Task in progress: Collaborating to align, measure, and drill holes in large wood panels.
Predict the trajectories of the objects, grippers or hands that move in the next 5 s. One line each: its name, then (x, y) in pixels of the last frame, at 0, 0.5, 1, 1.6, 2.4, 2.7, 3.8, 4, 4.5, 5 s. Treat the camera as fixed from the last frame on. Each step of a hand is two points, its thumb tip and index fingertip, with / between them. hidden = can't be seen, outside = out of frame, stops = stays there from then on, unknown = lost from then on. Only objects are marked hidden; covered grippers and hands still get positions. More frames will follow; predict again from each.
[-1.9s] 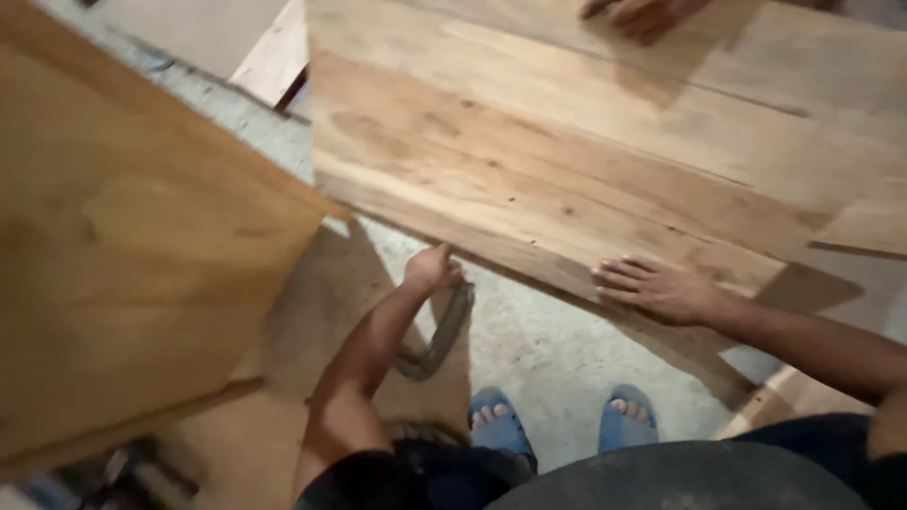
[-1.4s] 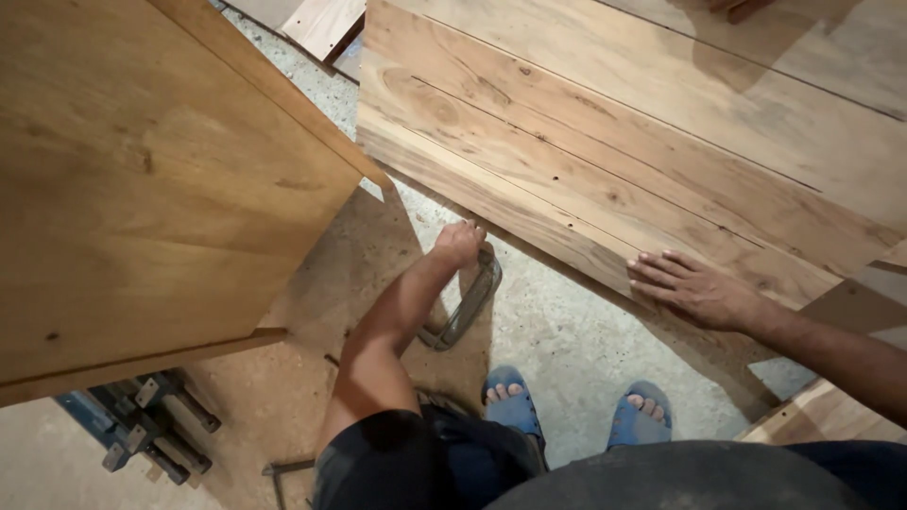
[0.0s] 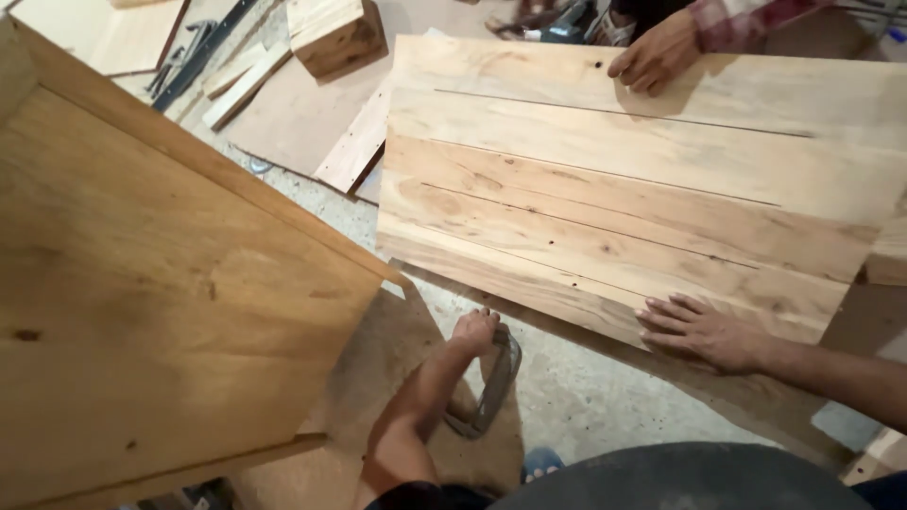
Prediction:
right hand: (692, 355)/(646, 332) (678, 334)/(632, 289) (690, 321)/(642, 288) stops

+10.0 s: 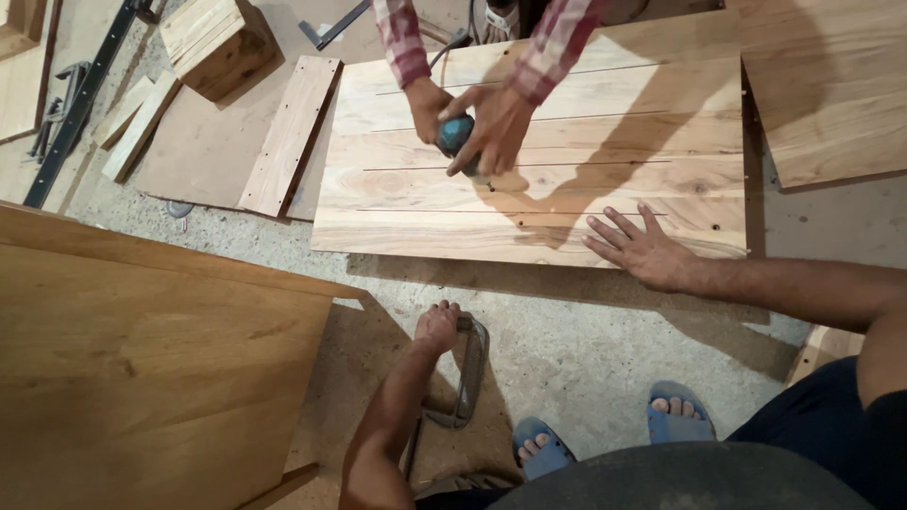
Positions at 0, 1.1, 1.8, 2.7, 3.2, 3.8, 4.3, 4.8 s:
left hand: (453, 324)/(453, 308) (453, 324)/(453, 310) (453, 326)/(453, 311) (454, 323)/(455, 307) (455, 321)/(454, 303) (455, 320)/(456, 306) (461, 323)/(455, 307) (443, 247)/(453, 256)

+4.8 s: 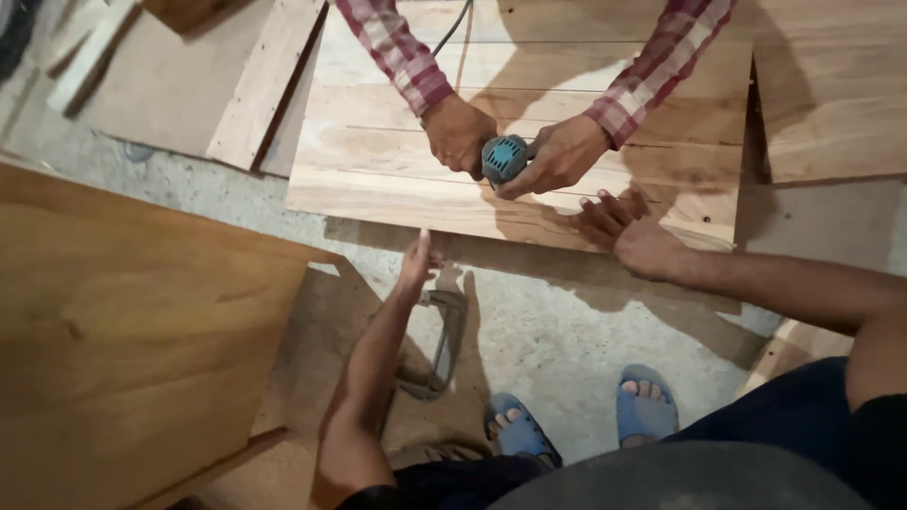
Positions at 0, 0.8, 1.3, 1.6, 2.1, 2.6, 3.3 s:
left hand: (425, 233)/(435, 241) (439, 217)/(441, 223) (441, 215)/(446, 225) (442, 217)/(445, 226) (443, 217)/(446, 226) (444, 216)/(447, 225) (449, 213)/(453, 222)
right hand: (616, 243)/(578, 221) (608, 229)/(570, 206) (607, 231)/(570, 208) (606, 224)/(570, 204) (611, 229)/(571, 208) (613, 227)/(573, 206) (623, 230)/(577, 205)

